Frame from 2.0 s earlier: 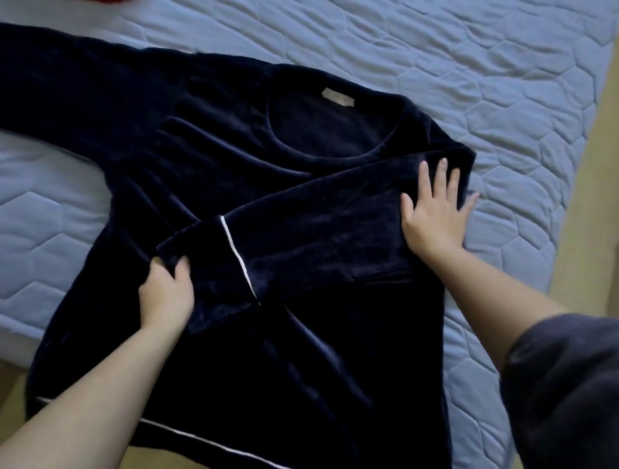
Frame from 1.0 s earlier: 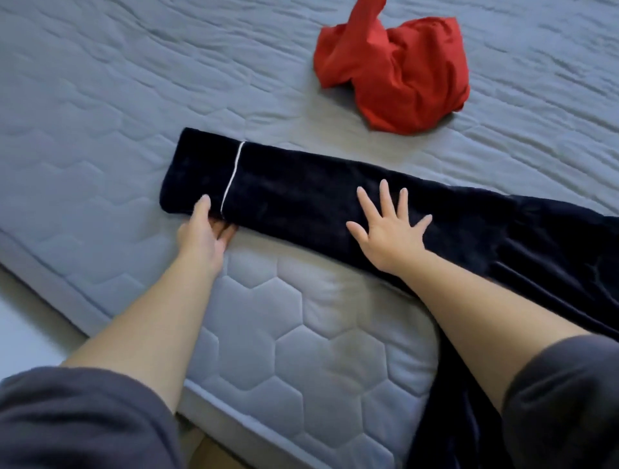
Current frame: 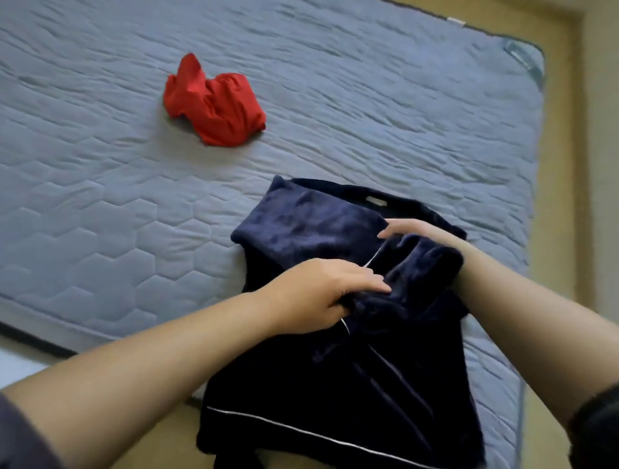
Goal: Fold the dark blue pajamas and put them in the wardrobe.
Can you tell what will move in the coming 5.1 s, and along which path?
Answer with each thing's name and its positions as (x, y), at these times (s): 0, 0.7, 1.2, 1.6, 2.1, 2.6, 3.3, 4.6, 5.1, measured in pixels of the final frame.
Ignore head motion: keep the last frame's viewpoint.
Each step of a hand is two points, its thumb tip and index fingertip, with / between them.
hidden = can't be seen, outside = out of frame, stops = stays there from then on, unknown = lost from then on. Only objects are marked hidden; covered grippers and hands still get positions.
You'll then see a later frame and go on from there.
dark blue pajama top: (348, 319) (368, 336) (353, 307) (333, 284) (328, 285) (325, 278) (340, 299) (362, 357) (390, 320)
left hand: (338, 300)/(383, 286) (297, 299)/(299, 292) (305, 256)/(308, 260) (269, 241)/(274, 238) (257, 250)/(261, 245) (243, 243)/(237, 248) (253, 279)/(243, 249) outside (227, 306)/(241, 311)
right hand: (378, 234)/(370, 234) (422, 327)/(413, 318) (332, 211)/(336, 198) (304, 184)/(303, 186) (294, 202)/(297, 185) (290, 198)/(295, 173) (310, 253)/(312, 232) outside (540, 379)/(536, 373)

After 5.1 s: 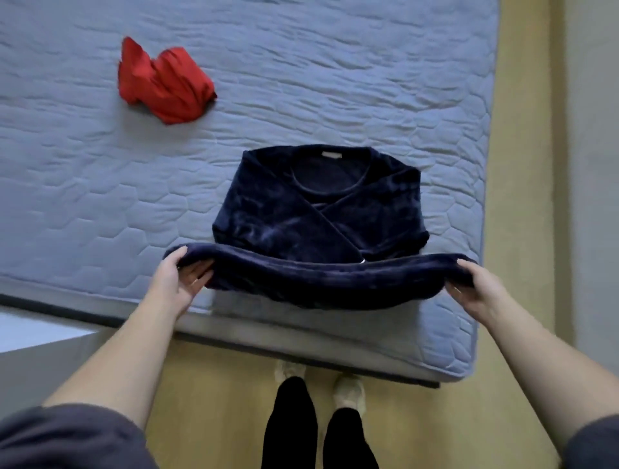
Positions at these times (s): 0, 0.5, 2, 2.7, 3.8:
dark blue pajama top: (319, 237) (318, 187) (316, 249) (316, 241) (316, 241)
left hand: (188, 248)/(198, 249) (282, 190)/(270, 165) (249, 189)/(243, 180) (304, 214)/(302, 189) (296, 270)/(296, 246)
right hand: (454, 263)/(453, 260) (365, 210)/(381, 189) (401, 213)/(408, 205) (336, 221)/(341, 197) (342, 281)/(345, 259)

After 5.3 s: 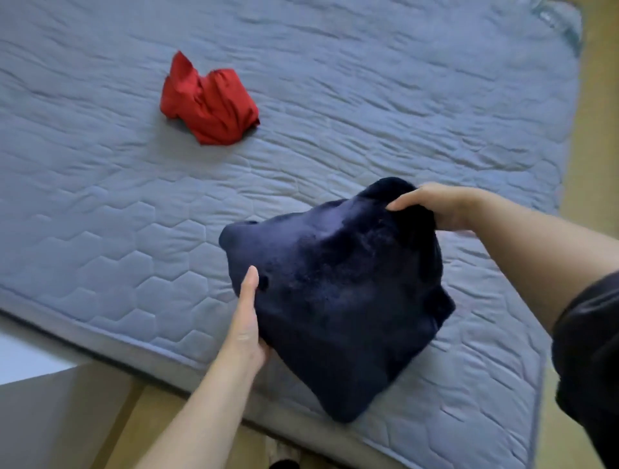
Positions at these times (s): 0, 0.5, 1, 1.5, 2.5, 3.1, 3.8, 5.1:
dark blue pajama top: (339, 290) (410, 125) (357, 349) (361, 325) (349, 322) (350, 318) (349, 321) hidden
left hand: (261, 265)/(293, 277) (316, 144)/(309, 164) (304, 383)/(296, 356) (288, 290)/(289, 282) (292, 243)/(296, 244) (322, 326)/(322, 289) (308, 302)/(284, 307) unknown
right hand: (385, 213)/(383, 217) (481, 215)/(474, 196) (398, 397)/(399, 385) (416, 318)/(421, 304) (360, 284)/(358, 253) (344, 326)/(349, 295) (392, 322)/(419, 317) unknown

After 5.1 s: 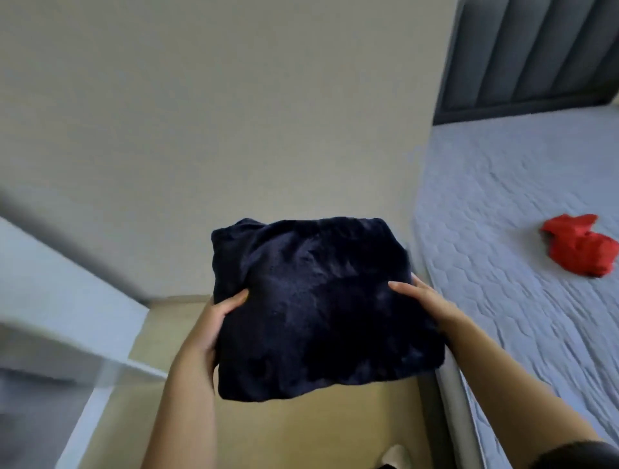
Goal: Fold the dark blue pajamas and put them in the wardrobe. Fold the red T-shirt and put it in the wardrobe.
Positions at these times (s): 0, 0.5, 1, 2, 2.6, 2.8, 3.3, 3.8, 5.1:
dark blue pajama top: (321, 308) outside outside hidden outside outside hidden hidden hidden
left hand: (255, 290)/(260, 284) outside unknown
right hand: (390, 286)/(381, 271) (51, 416)/(63, 380) outside unknown

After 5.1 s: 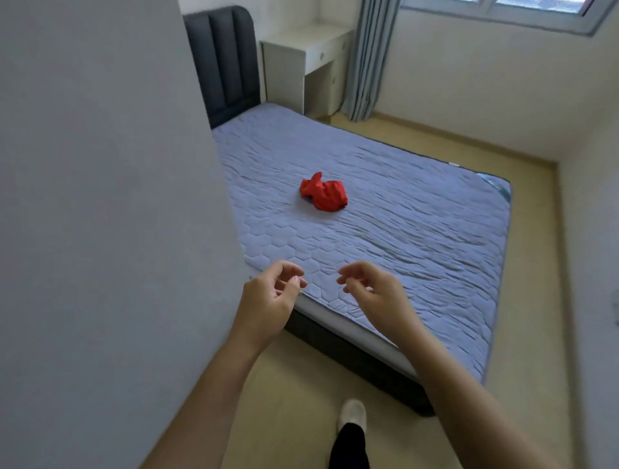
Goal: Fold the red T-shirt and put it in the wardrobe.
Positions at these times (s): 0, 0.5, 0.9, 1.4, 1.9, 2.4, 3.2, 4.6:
red polo T-shirt: (325, 193) (325, 193) (325, 193) (325, 193) (322, 207) (345, 249) (361, 268) (435, 188)
left hand: (297, 277)/(305, 276) (331, 196)/(335, 192) (323, 227)/(323, 222) (329, 210)/(335, 192) (324, 225)/(328, 223) (343, 267)/(346, 269) (337, 251)/(328, 236) (412, 189)/(419, 176)
right hand: (346, 278)/(336, 273) (366, 203)/(366, 193) (336, 242)/(343, 224) (330, 254)/(341, 233) (332, 253)/(340, 236) (371, 266)/(370, 262) (362, 269)/(362, 265) (465, 152)/(452, 136)

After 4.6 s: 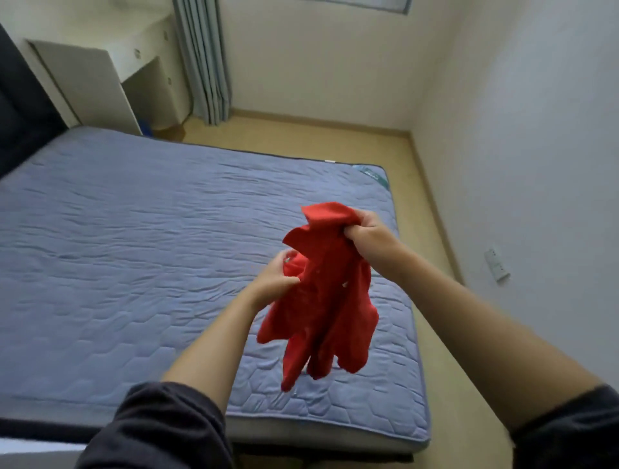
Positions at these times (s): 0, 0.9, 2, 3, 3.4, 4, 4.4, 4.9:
red polo T-shirt: (324, 295) (383, 269) (390, 304) (325, 337) (291, 328) stops
left hand: (293, 284)/(297, 255) (310, 221)/(312, 208) (327, 233)/(329, 226) (266, 256)/(266, 259) (266, 305)/(266, 301) (254, 399)/(254, 393) (224, 403)/(221, 404) (210, 415)/(203, 412)
right hand: (348, 236)/(322, 220) (445, 211)/(437, 213) (473, 247)/(461, 249) (346, 253)/(348, 257) (324, 305)/(322, 299) (317, 409)/(318, 411) (344, 403)/(349, 408) (343, 422)/(351, 420)

